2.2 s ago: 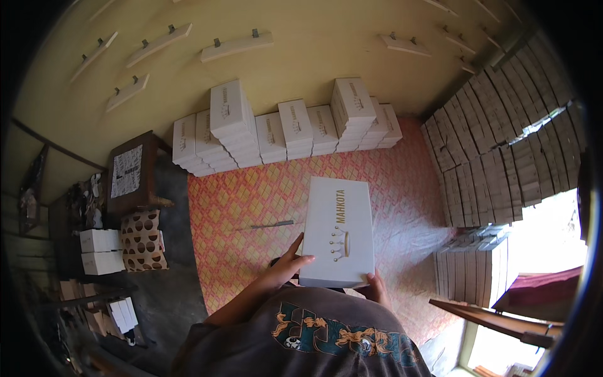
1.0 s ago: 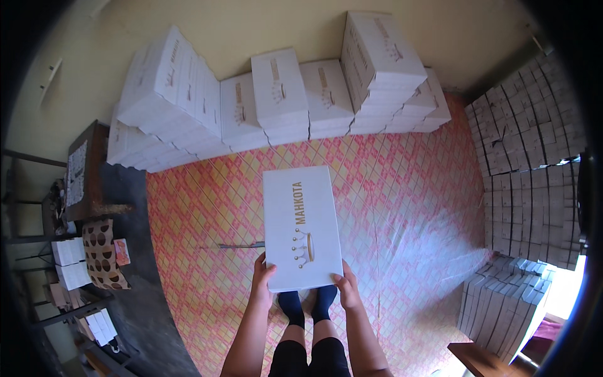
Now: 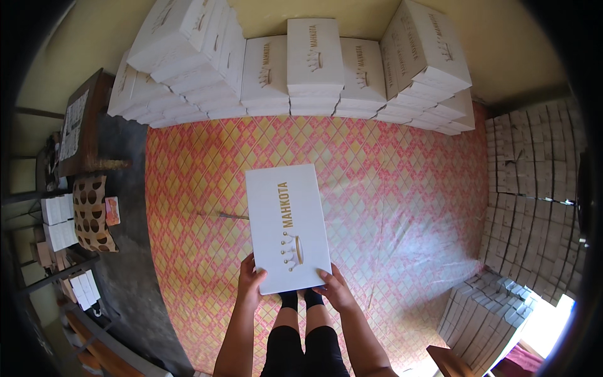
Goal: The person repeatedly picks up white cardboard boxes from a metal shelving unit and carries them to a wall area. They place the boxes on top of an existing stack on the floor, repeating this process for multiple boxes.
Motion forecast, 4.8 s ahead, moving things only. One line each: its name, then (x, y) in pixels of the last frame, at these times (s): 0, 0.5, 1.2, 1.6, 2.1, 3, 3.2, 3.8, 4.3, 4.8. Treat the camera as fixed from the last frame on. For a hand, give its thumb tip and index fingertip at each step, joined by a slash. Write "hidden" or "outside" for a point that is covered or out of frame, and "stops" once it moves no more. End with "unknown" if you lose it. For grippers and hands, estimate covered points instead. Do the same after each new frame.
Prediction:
white MAHKOTA shoe box: (287, 228) (376, 181) (390, 83) (374, 77) (368, 51) (363, 51) stops
left hand: (267, 272)/(258, 253) (322, 240)/(309, 218) (339, 137)/(334, 129) (327, 126)/(325, 135) (334, 94)/(340, 96) (368, 242)/(331, 154) outside/(180, 372) unknown
right hand: (324, 271)/(322, 263) (384, 247)/(376, 239) (397, 153)/(390, 155) (386, 131)/(383, 131) (371, 105)/(370, 111) (474, 105)/(433, 81) (363, 74)/(297, 55) unknown

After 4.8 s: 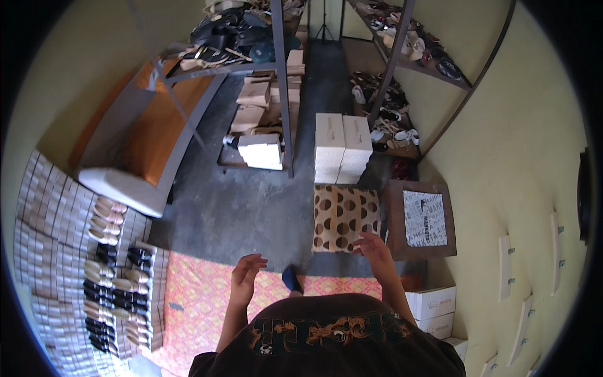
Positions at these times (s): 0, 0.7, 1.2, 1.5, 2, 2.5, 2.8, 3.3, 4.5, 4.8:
white MAHKOTA shoe box: (329, 130) (329, 130) (329, 130) (330, 134) (328, 138) (335, 126) (352, 166) (320, 277) outside outside
left hand: (258, 265)/(260, 256) (318, 163)/(323, 161) (320, 144)/(320, 147) (319, 145)/(312, 149) (318, 156)/(310, 153) (315, 139)/(313, 137) (324, 166)/(329, 165) (310, 255)/(320, 258) (327, 366)/(332, 362) outside
right hand: (364, 247)/(361, 234) (378, 167)/(378, 160) (364, 146)/(365, 143) (345, 157)/(350, 155) (337, 154)/(343, 153) (340, 145)/(347, 144) (341, 184)/(356, 195) (281, 290)/(280, 290) outside outside

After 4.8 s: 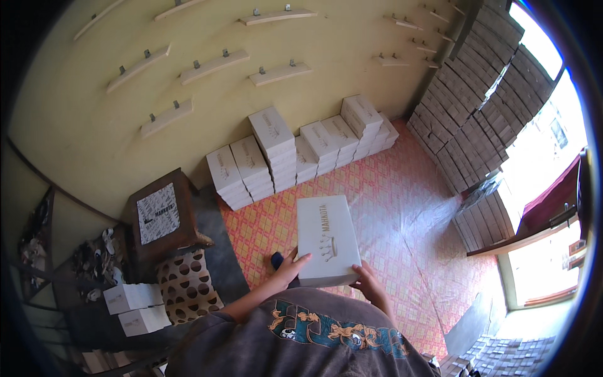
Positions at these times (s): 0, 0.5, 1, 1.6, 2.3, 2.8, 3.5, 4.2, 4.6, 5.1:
white MAHKOTA shoe box: (327, 237) (326, 171) (335, 126) (377, 102) (398, 110) (387, 116) (369, 125) (382, 112) (382, 112) hidden
left hand: (311, 256)/(306, 246) (313, 190)/(309, 187) (319, 142)/(317, 146) (369, 116)/(362, 119) (393, 117)/(384, 120) (388, 130)/(381, 130) (383, 128)/(376, 125) (379, 116)/(373, 117) (358, 135)/(351, 136) (381, 256)/(374, 259)
right hand: (357, 265)/(353, 261) (353, 198)/(350, 202) (355, 145)/(352, 152) (398, 116)/(396, 124) (405, 122)/(413, 134) (392, 129)/(400, 136) (374, 139)/(378, 143) (393, 109)/(387, 112) (371, 107)/(363, 112) (354, 189)/(348, 198)

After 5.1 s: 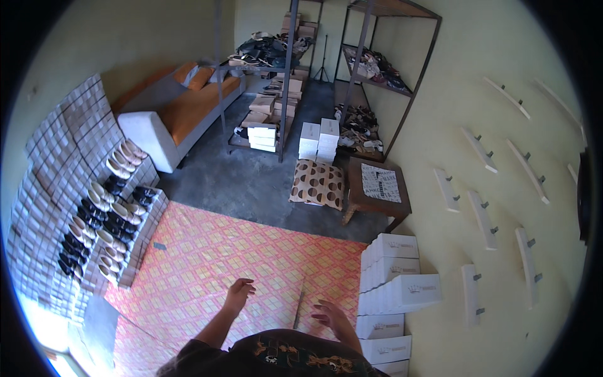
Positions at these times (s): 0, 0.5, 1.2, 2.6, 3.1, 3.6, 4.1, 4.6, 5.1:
white MAHKOTA shoe box: (330, 127) (330, 127) (330, 127) (328, 131) (329, 129) (339, 117) (349, 111) (332, 109) (320, 136)
left hand: (250, 286)/(253, 282) (283, 201)/(286, 201) (292, 134)/(293, 136) (315, 148)/(312, 148) (319, 142)/(315, 144) (326, 131)/(322, 129) (332, 120)/(334, 118) (312, 114)/(320, 115) (298, 138)/(314, 143)
right hand: (324, 306)/(319, 302) (341, 216)/(338, 216) (333, 142)/(331, 145) (339, 143)/(342, 149) (333, 146)/(334, 150) (343, 135)/(344, 140) (352, 129)/(359, 135) (331, 127)/(344, 133) (303, 157)/(316, 173)

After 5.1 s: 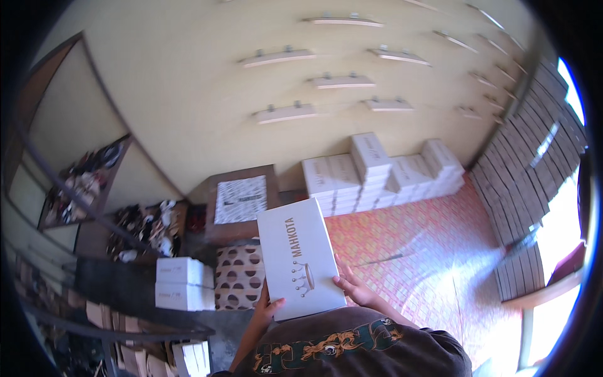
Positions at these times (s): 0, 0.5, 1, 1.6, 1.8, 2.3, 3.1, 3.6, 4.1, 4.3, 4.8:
white MAHKOTA shoe box: (300, 259) (476, 257) (517, 251) (527, 205) (526, 197) (522, 173) (496, 150) (470, 163) (456, 168) (454, 168) (461, 161)
left hand: (283, 301)/(273, 276) (437, 286)/(432, 262) (488, 269)/(485, 252) (510, 221)/(501, 211) (511, 212)/(502, 202) (513, 190)/(503, 186) (488, 172)/(482, 177) (466, 184)/(461, 193) (451, 190)/(447, 193) (450, 193)/(446, 194) (469, 195)/(466, 196)
right hand: (336, 279)/(339, 258) (472, 284)/(472, 271) (506, 281)/(504, 275) (520, 243)/(518, 243) (520, 232)/(517, 232) (524, 197)/(520, 197) (503, 169)/(500, 170) (477, 179)/(473, 177) (462, 184)/(458, 181) (459, 184)/(457, 180) (474, 191)/(471, 190)

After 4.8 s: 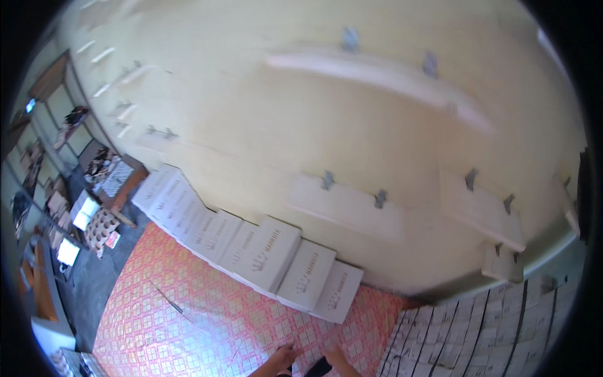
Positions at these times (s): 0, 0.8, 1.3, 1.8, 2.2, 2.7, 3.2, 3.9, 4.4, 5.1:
left hand: (294, 347)/(297, 343) (135, 367)/(139, 359) (95, 340)/(98, 335) (69, 292)/(72, 289) (50, 289)/(52, 287) (41, 252)/(42, 250) (40, 247)/(41, 246) (45, 212)/(47, 212) (56, 206)/(58, 206) (82, 219)/(85, 228)
right hand: (322, 350)/(329, 343) (145, 337)/(139, 327) (99, 294)/(97, 286) (74, 254)/(74, 253) (46, 256)/(45, 255) (54, 222)/(55, 220) (42, 218)/(42, 218) (51, 197)/(53, 195) (63, 193)/(65, 192) (87, 213)/(89, 210)

